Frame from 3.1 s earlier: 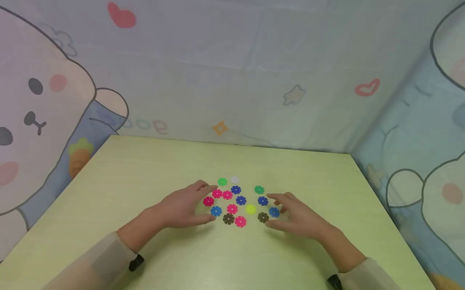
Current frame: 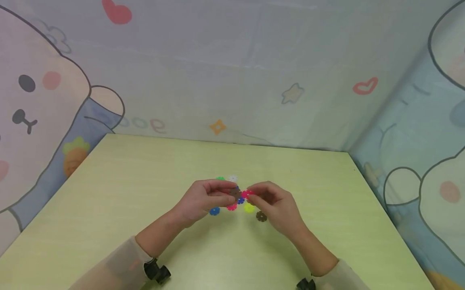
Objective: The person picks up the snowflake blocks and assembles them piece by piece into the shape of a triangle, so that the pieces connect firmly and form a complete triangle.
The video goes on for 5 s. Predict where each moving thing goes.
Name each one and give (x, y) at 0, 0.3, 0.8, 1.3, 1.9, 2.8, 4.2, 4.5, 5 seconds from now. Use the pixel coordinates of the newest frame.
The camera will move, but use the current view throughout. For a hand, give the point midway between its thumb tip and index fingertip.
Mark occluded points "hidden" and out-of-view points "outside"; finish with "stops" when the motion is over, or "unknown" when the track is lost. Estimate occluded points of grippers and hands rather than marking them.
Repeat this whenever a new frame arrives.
brown snowflake block: (235, 193) (236, 193) (236, 197) (235, 199) (234, 199) (229, 198) stops
brown snowflake block: (262, 216) (262, 216) (262, 216) (262, 216) (262, 216) (262, 216) (254, 201) (251, 200) (247, 203)
left hand: (234, 190) (234, 190) (234, 193) (233, 195) (240, 198) (234, 198) (234, 198) (236, 200) (239, 200)
right hand: (246, 192) (246, 193) (245, 195) (243, 196) (241, 197) (258, 213) (252, 196) (250, 195) (248, 198)

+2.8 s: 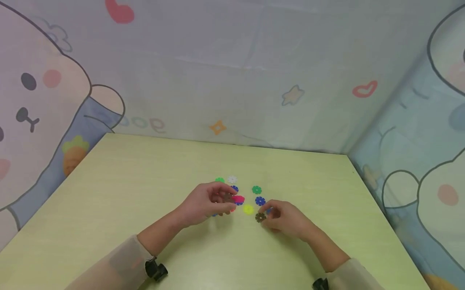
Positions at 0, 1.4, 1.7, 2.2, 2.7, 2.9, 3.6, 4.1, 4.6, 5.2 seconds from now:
pink snowflake block: (238, 198) (239, 200) (239, 201) (239, 200) (240, 204) (237, 204) (235, 203) (232, 201) stops
brown snowflake block: (261, 217) (254, 202) (250, 201) (247, 204) (246, 207) (245, 205) (245, 205) (241, 204) stops
left hand: (234, 198) (234, 199) (235, 200) (238, 201) (239, 204) (242, 202) (243, 203) (238, 203) stops
right hand: (257, 214) (252, 197) (249, 196) (247, 199) (246, 201) (245, 200) (245, 200) (269, 201) (268, 204) (270, 207)

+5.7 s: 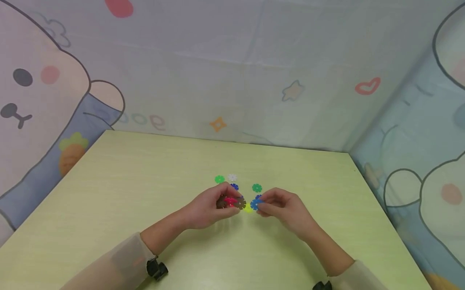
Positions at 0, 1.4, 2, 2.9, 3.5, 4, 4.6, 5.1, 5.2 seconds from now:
light blue snowflake block: (256, 205) (248, 202) (246, 203) stops

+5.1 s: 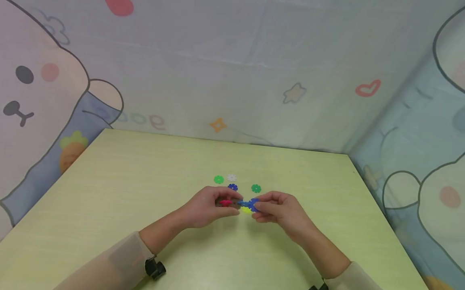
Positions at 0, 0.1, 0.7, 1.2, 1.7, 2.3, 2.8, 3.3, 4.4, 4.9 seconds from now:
brown snowflake block: (219, 202) (218, 202) hidden hidden (218, 201) (214, 199) (221, 185) (227, 178) (230, 185) (231, 186)
pink snowflake block: (226, 203) (226, 203) (226, 205) (226, 205) (226, 203) (225, 200) (229, 189) (230, 187) (230, 192) (229, 193)
brown snowflake block: (235, 204) (235, 204) (236, 205) (237, 205) (236, 204) (235, 202) (238, 194) (236, 196) (230, 198) (230, 199)
light blue snowflake block: (244, 204) (244, 204) (245, 206) (245, 206) (244, 205) (244, 204) (246, 199) (239, 204) (230, 205) (229, 206)
dark blue snowflake block: (254, 205) (254, 205) (255, 206) (255, 207) (253, 208) (253, 207) (253, 205) (242, 212) (230, 209) (229, 210)
left hand: (239, 203) (238, 204) (240, 205) (240, 205) (237, 199) (231, 195) (221, 182) (228, 178) (228, 182) (228, 183)
right hand: (252, 199) (252, 200) (253, 201) (252, 201) (251, 203) (251, 202) (251, 199) (242, 205) (252, 202) (245, 204)

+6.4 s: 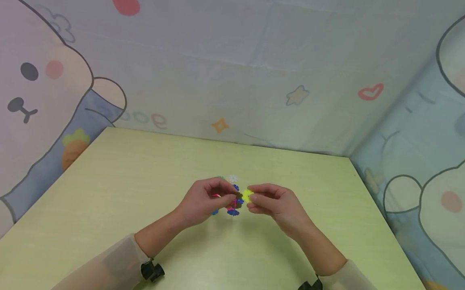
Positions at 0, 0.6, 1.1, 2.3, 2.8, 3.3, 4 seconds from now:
right hand: (248, 191) (246, 194) (245, 197) (251, 193) (256, 184) stops

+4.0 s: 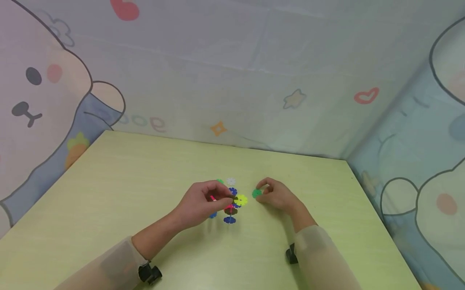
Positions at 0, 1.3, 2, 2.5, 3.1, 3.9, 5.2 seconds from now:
brown snowflake block: (232, 198) (228, 196) (230, 196) hidden hidden (225, 193) (220, 190)
dark blue snowflake block: (230, 220) (225, 218) (227, 219) (227, 216) (227, 219) (224, 218) (222, 214)
yellow snowflake block: (240, 200) (237, 198) (239, 198) (239, 199) (239, 200) (237, 196) (231, 193)
dark green snowflake block: (256, 193) (249, 197) (249, 198) (248, 199) (245, 199) (246, 195) (242, 193)
right hand: (254, 190) (248, 194) (247, 195) (247, 198) (245, 197) (245, 195) (240, 201)

